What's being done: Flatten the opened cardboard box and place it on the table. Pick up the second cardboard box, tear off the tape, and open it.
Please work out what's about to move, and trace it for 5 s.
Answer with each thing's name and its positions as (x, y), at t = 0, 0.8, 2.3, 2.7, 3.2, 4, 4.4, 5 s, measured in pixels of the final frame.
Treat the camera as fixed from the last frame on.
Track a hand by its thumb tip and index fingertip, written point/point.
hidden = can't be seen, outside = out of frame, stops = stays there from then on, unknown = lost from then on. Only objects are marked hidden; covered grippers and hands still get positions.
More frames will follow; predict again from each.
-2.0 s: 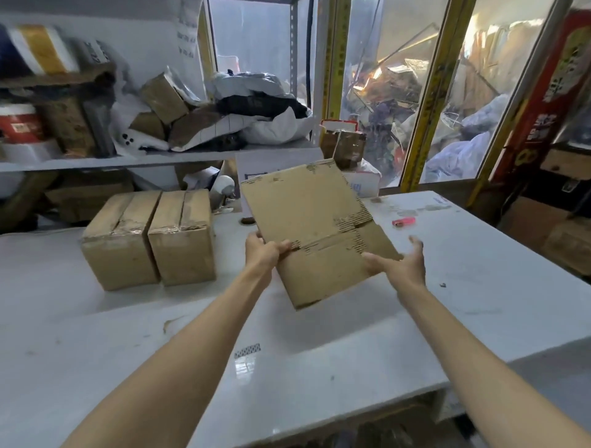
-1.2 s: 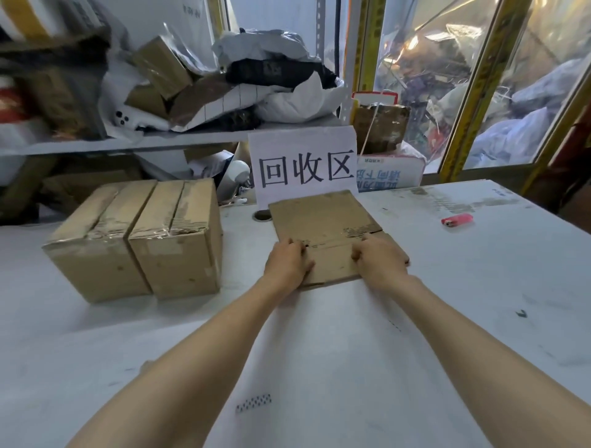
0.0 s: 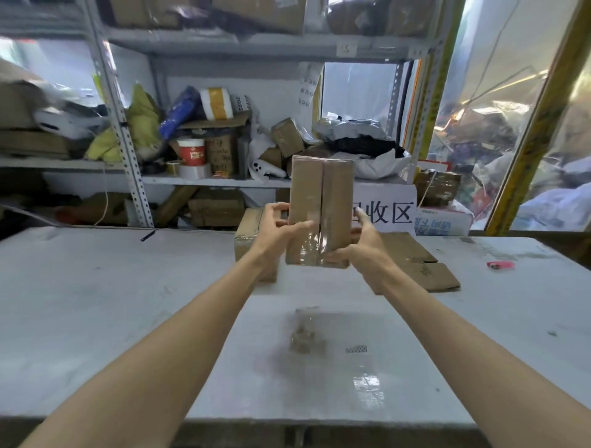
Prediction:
small brown cardboard box: (319, 212) (209, 285) (206, 306) (206, 297) stops
strip of clear packing tape: (322, 211) (216, 279) (235, 278) (243, 285) (226, 300) (226, 304) (228, 304) (222, 298)
left hand: (315, 223)/(291, 206) (214, 323)/(172, 236) (216, 290)/(201, 248) (216, 278)/(178, 233) (208, 282)/(180, 252) (205, 280)/(183, 253) (202, 275)/(179, 252) (199, 271)/(175, 251)
right hand: (321, 256)/(347, 210) (220, 290)/(235, 250) (244, 278)/(239, 267) (234, 308)/(235, 273) (241, 308)/(246, 297) (246, 294)/(252, 285) (249, 290)/(253, 289) (234, 307)/(235, 291)

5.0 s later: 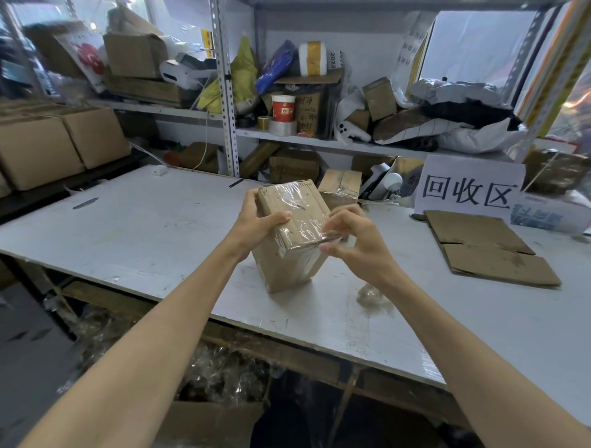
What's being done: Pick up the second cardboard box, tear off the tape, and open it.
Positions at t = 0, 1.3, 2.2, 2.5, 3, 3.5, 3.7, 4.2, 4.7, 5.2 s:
small brown cardboard box: (291, 236) (273, 239) (273, 241) (280, 240) (281, 240) (283, 241) (287, 240) (281, 250) (281, 247) (281, 238)
strip of clear packing tape: (309, 238) (317, 244) (330, 227) (329, 235) (331, 244) (333, 248) (338, 248) (332, 226) (340, 225) (322, 231)
left hand: (291, 212)/(271, 192) (310, 253)/(275, 171) (299, 243)/(254, 173) (303, 255)/(269, 175) (308, 257)/(277, 176) (306, 262)/(280, 178) (309, 262)/(284, 177) (301, 242)/(248, 181) (302, 242)/(252, 178) (314, 248)/(308, 206)
right hand: (321, 247)/(324, 233) (314, 234)/(321, 234) (346, 215)/(356, 202) (327, 215)/(337, 214) (342, 240)/(341, 246) (341, 245)/(343, 243) (354, 243)/(349, 249) (344, 229)/(343, 233) (351, 227)/(349, 230) (324, 223)/(326, 219)

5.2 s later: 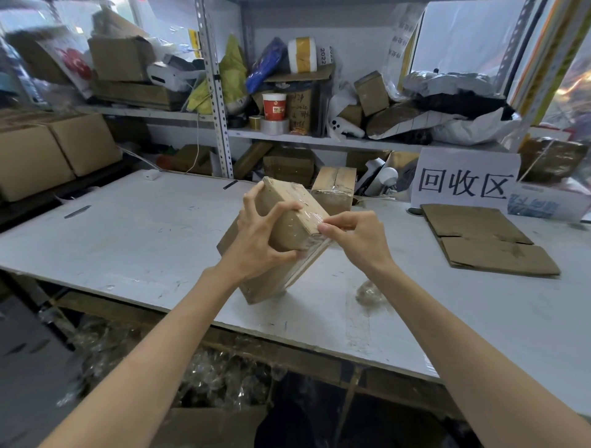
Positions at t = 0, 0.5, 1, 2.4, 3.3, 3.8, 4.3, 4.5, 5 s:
small brown cardboard box: (275, 240) (271, 242) (274, 243) (274, 245) (271, 235) (272, 221) (270, 236) (268, 242) (270, 259)
strip of clear packing tape: (317, 231) (304, 227) (315, 230) (317, 234) (318, 234) (332, 217) (325, 227) (322, 232) (315, 246)
left hand: (309, 249)/(301, 206) (302, 246)/(292, 214) (310, 254)/(300, 215) (321, 262)/(292, 184) (316, 257)/(273, 166) (321, 230)/(254, 149) (315, 221)/(236, 159) (318, 228)/(244, 166) (312, 244)/(245, 189)
right hand: (318, 223)/(320, 218) (303, 224)/(307, 223) (318, 231)/(318, 233) (325, 235)/(323, 235) (324, 223)/(333, 223) (340, 208)/(354, 204) (333, 219)/(339, 207) (323, 213)/(321, 214) (313, 228)/(313, 233)

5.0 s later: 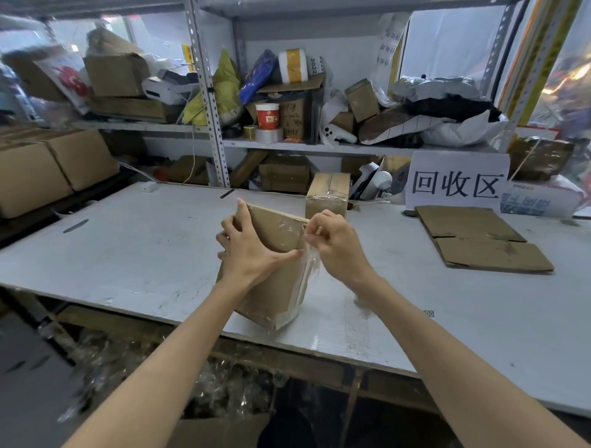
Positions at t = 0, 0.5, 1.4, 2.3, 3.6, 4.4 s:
small brown cardboard box: (268, 265) (275, 261) (277, 260) (276, 253) (276, 257) (277, 250)
strip of clear packing tape: (311, 251) (314, 232) (329, 241) (321, 246) (299, 251) (304, 256)
left hand: (308, 249)/(242, 198) (319, 248)/(251, 195) (320, 240)/(253, 195) (290, 227)/(234, 204) (287, 252)/(241, 213) (289, 256)/(243, 215)
right hand: (309, 234)/(309, 239) (304, 230)/(320, 218) (332, 230)/(327, 231) (308, 251)/(309, 231) (306, 243)/(316, 232) (300, 257)/(303, 255)

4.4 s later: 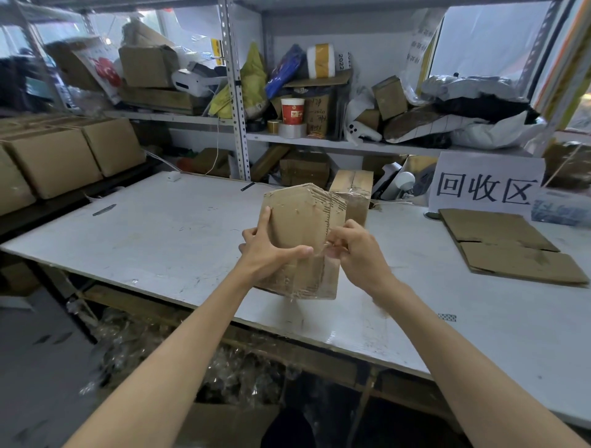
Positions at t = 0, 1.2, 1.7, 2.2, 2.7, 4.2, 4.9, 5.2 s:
small brown cardboard box: (300, 242) (295, 233) (298, 232) (290, 233) (300, 231) (303, 227) (297, 235) (298, 235)
strip of clear packing tape: (327, 249) (321, 261) (323, 265) (316, 258) (324, 267) (327, 264) (324, 274) (328, 277)
left hand: (312, 247)/(268, 206) (306, 235)/(261, 208) (308, 240)/(262, 213) (302, 241)/(255, 216) (315, 242)/(264, 214) (304, 241)/(270, 224) (287, 244)/(261, 228) (293, 245)/(259, 225)
right hand: (323, 249)/(325, 248) (317, 269)/(323, 256) (332, 256)/(326, 252) (314, 263)/(316, 250) (332, 265)/(327, 258) (337, 270)/(333, 256) (340, 276)/(334, 276) (325, 280)/(333, 273)

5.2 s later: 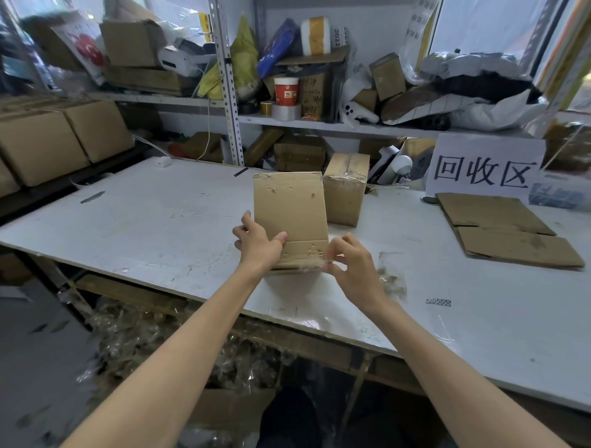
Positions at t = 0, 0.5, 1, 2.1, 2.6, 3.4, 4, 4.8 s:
small brown cardboard box: (291, 222) (275, 221) (281, 223) (291, 246) (303, 241) (302, 235) (292, 221) (287, 229)
strip of clear packing tape: (321, 264) (310, 237) (313, 239) (314, 241) (392, 258) (386, 275) (380, 288) (380, 288)
left hand: (285, 232)/(250, 212) (305, 218)/(242, 213) (291, 221)/(253, 200) (308, 230)/(279, 209) (315, 223)/(286, 211) (284, 190)/(294, 202) (269, 162)/(276, 192) (289, 215)/(265, 186)
right hand: (319, 268)/(327, 260) (309, 252)/(317, 247) (307, 233)/(329, 220) (312, 244)/(318, 229) (396, 255)/(398, 247) (306, 233)/(326, 210) (296, 215)/(316, 198) (309, 217)/(316, 190)

